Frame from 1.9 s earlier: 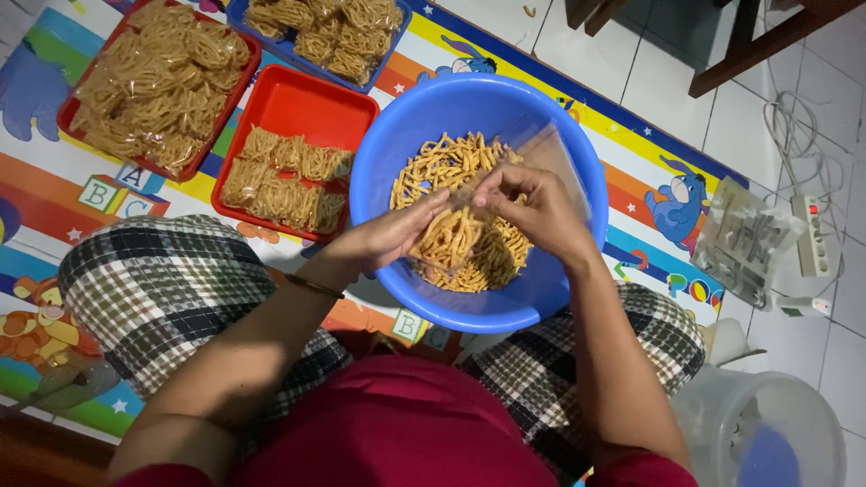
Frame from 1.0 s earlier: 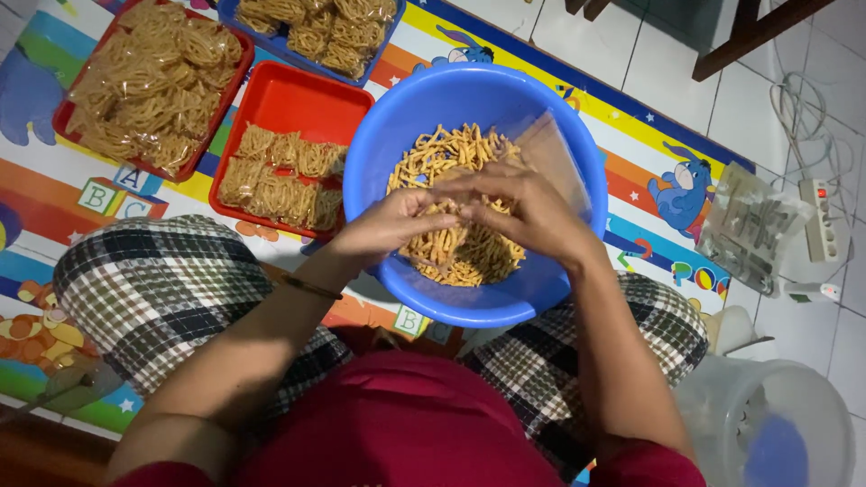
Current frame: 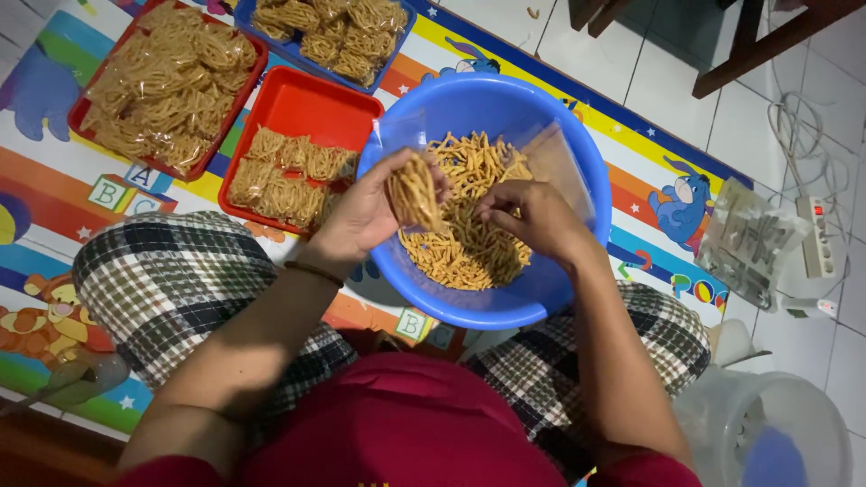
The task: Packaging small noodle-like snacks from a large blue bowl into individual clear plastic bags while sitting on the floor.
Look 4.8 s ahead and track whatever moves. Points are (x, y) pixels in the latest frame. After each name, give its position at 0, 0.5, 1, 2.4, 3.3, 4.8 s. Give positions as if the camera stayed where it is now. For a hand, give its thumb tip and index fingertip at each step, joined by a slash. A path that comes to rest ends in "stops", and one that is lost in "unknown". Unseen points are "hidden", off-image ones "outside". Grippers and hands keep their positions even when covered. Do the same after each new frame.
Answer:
clear bag of noodle snacks: (414, 189) (383, 209) (388, 179) (448, 196) (450, 188) (463, 278)
left hand: (407, 149)/(427, 158) (397, 148)/(399, 180) (367, 135)/(405, 145) (448, 177)/(454, 177) (450, 227)/(440, 183) (472, 249)/(480, 219)
right hand: (491, 222)/(487, 217) (491, 218)/(488, 216) (526, 195)/(523, 185) (474, 179)/(475, 175) (491, 152)/(487, 163) (485, 226)/(486, 221)

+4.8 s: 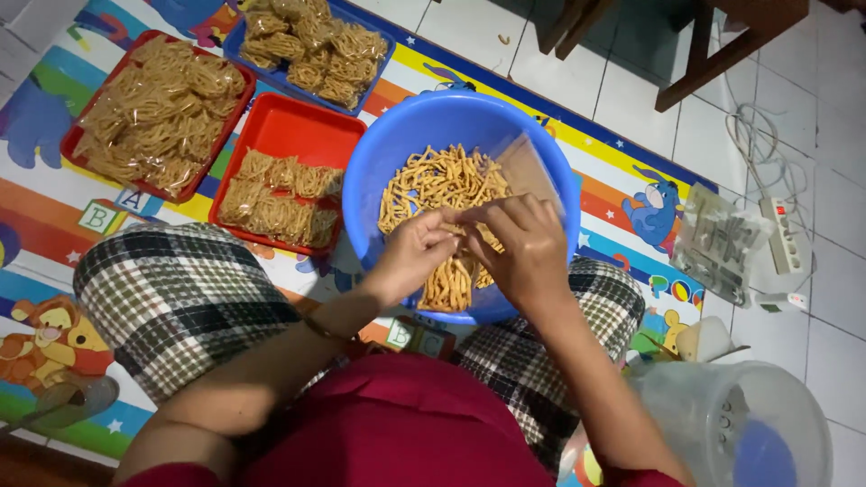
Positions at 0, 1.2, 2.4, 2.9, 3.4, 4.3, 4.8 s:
clear bag of noodle snacks: (448, 275) (471, 356) (453, 353) (442, 364) (439, 365) (415, 255) (297, 105)
left hand: (455, 248)/(463, 219) (483, 330)/(503, 304) (459, 323)/(458, 321) (438, 334)/(450, 335) (422, 333)/(434, 353) (396, 283)/(403, 254) (291, 125)/(283, 108)
right hand: (467, 223)/(467, 218) (501, 305)/(511, 308) (516, 347)/(523, 300) (461, 342)/(457, 331) (473, 350)/(458, 356) (420, 282)/(430, 226) (545, 192)/(546, 141)

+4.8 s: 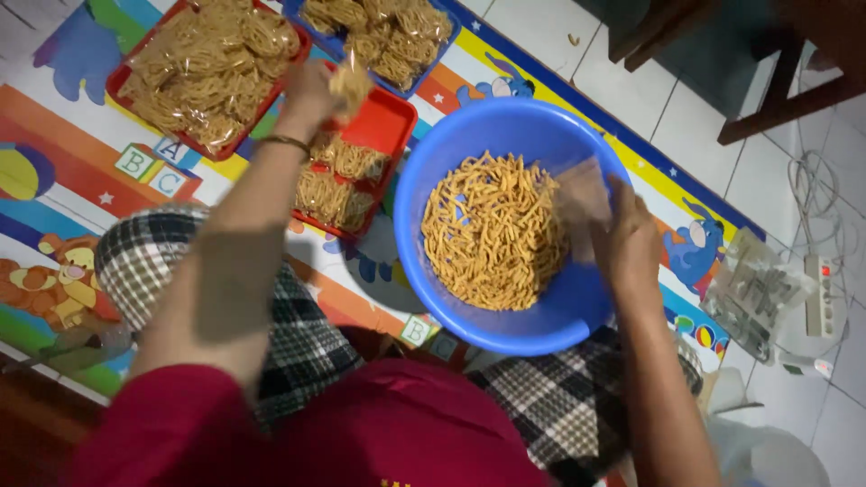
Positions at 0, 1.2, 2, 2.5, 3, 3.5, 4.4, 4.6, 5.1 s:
stack of empty clear zip bags: (580, 203) (560, 195) (528, 226) (539, 228) (567, 211) (560, 215) (587, 220) stops
left hand: (339, 106)/(334, 86) (450, 91)/(444, 104) (434, 174)/(436, 154) (435, 163)/(430, 138) (436, 148)/(442, 126) (506, 194)/(488, 145) (487, 190)/(492, 189) (484, 184)/(486, 184) (483, 170)/(495, 174)
right hand: (601, 229)/(615, 177) (569, 219)/(568, 201) (537, 247)/(522, 232) (543, 240)/(541, 210) (584, 212)/(594, 210) (568, 225)/(570, 196) (502, 281)/(481, 234) (494, 292)/(479, 230) (463, 274)/(458, 273)

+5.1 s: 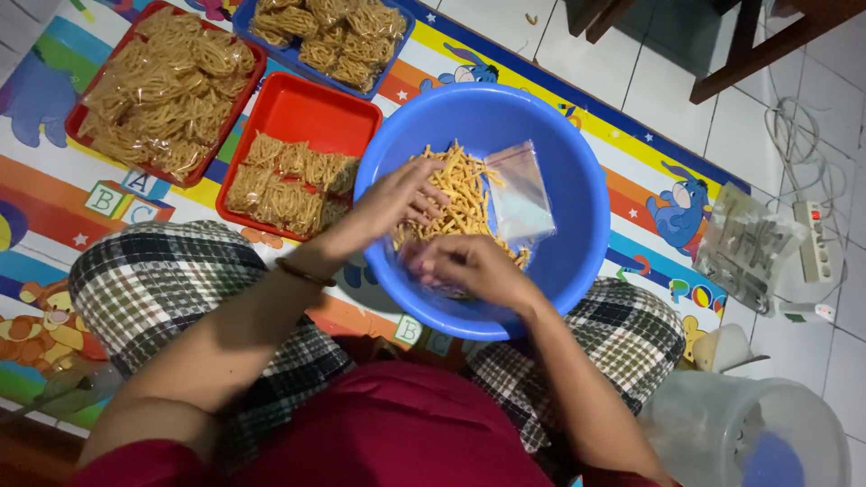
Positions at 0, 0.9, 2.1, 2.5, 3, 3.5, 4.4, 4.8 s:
clear bag of noodle snacks: (422, 241) (451, 229) (447, 206) (440, 207) (451, 218) (450, 223) (447, 227) (454, 241)
handful of noodle snacks: hidden hidden hidden hidden hidden hidden (459, 272) (497, 243)
left hand: (429, 162)/(447, 165) (448, 225)/(456, 168) (443, 195)/(430, 211) (417, 191)/(424, 198) (433, 207)/(449, 207) (431, 218)/(446, 218) (422, 229)/(443, 223) (442, 243)/(450, 234)
right hand: (423, 267)/(419, 267) (468, 205)/(467, 212) (504, 226)/(503, 224) (446, 287)/(466, 227) (478, 282)/(463, 266) (451, 302)/(449, 270) (460, 296)/(451, 274) (501, 264)/(504, 247)

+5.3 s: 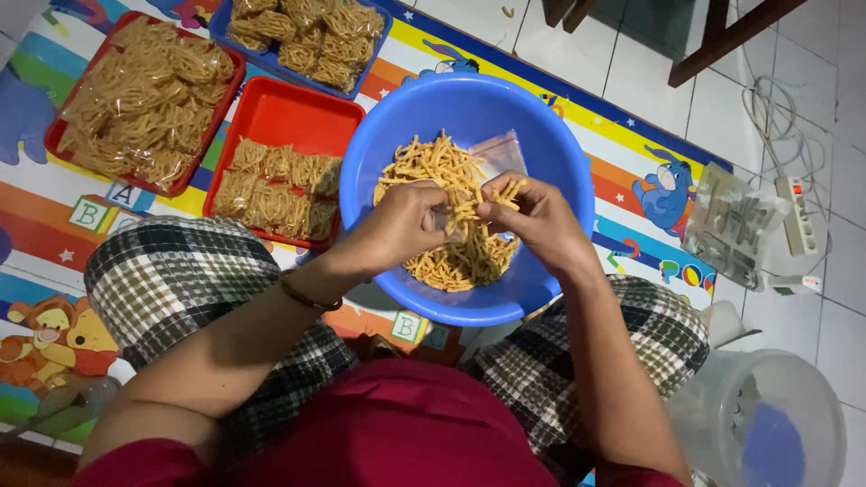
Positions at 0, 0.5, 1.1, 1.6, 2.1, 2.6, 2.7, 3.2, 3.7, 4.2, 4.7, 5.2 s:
clear bag of noodle snacks: (453, 230) (444, 230) (447, 238) (450, 235) (454, 227) (447, 229) (450, 225) (444, 218) (453, 209) (451, 214) (451, 212) (447, 198)
handful of noodle snacks: (490, 206) (467, 216) (452, 228) (452, 228) (455, 220) (448, 224) (450, 219) hidden hidden hidden hidden hidden
left hand: (438, 238)/(445, 220) (437, 226)/(450, 196) (443, 245)/(461, 217) (448, 234)/(465, 203) (451, 228)/(466, 198) (455, 231)/(468, 200) (458, 229)/(469, 196) (450, 225)/(465, 186) (452, 222)/(475, 186) (452, 232)/(473, 190) (444, 225)/(468, 179) (433, 187)/(448, 175)
right hand: (476, 210)/(482, 200) (451, 241)/(459, 205) (463, 243)/(459, 233) (467, 242)/(461, 229) (474, 230)/(469, 218) (459, 223)/(461, 213) (467, 213)/(470, 201) (466, 212)/(452, 207) (474, 217)/(487, 198) (460, 223)/(465, 221) (470, 228)/(468, 223) (476, 210)/(476, 203)

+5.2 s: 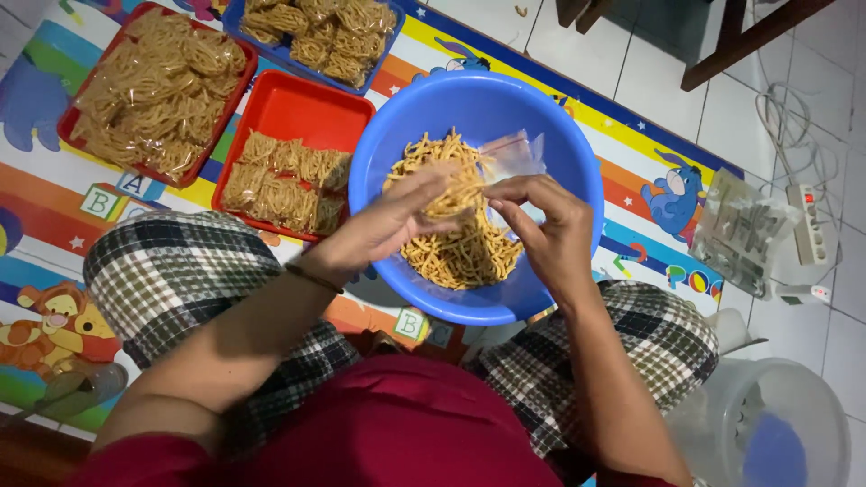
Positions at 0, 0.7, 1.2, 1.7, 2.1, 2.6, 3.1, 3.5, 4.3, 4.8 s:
clear bag of noodle snacks: (457, 192) (451, 170) (448, 183) (449, 174) (445, 181) (434, 199) (453, 206) (461, 206) (466, 207) (470, 210)
handful of noodle snacks: hidden hidden hidden hidden (462, 257) (544, 185) (508, 143) (503, 162) (509, 185) (505, 184)
left hand: (444, 181)/(459, 169) (428, 191)/(439, 160) (438, 205)/(446, 178) (438, 198)/(442, 172) (435, 200)/(437, 175) (426, 210)/(434, 179) (447, 215)/(459, 188) (453, 217)/(465, 189) (453, 216)/(470, 188) (459, 222)/(477, 192)
right hand: (487, 205)/(487, 198) (480, 252)/(475, 247) (455, 279)/(458, 257) (454, 280)/(450, 260) (465, 278)/(459, 269) (547, 203)/(533, 196) (499, 168)/(495, 143) (506, 177)/(498, 154) (520, 197)/(510, 181) (517, 193)/(504, 171)

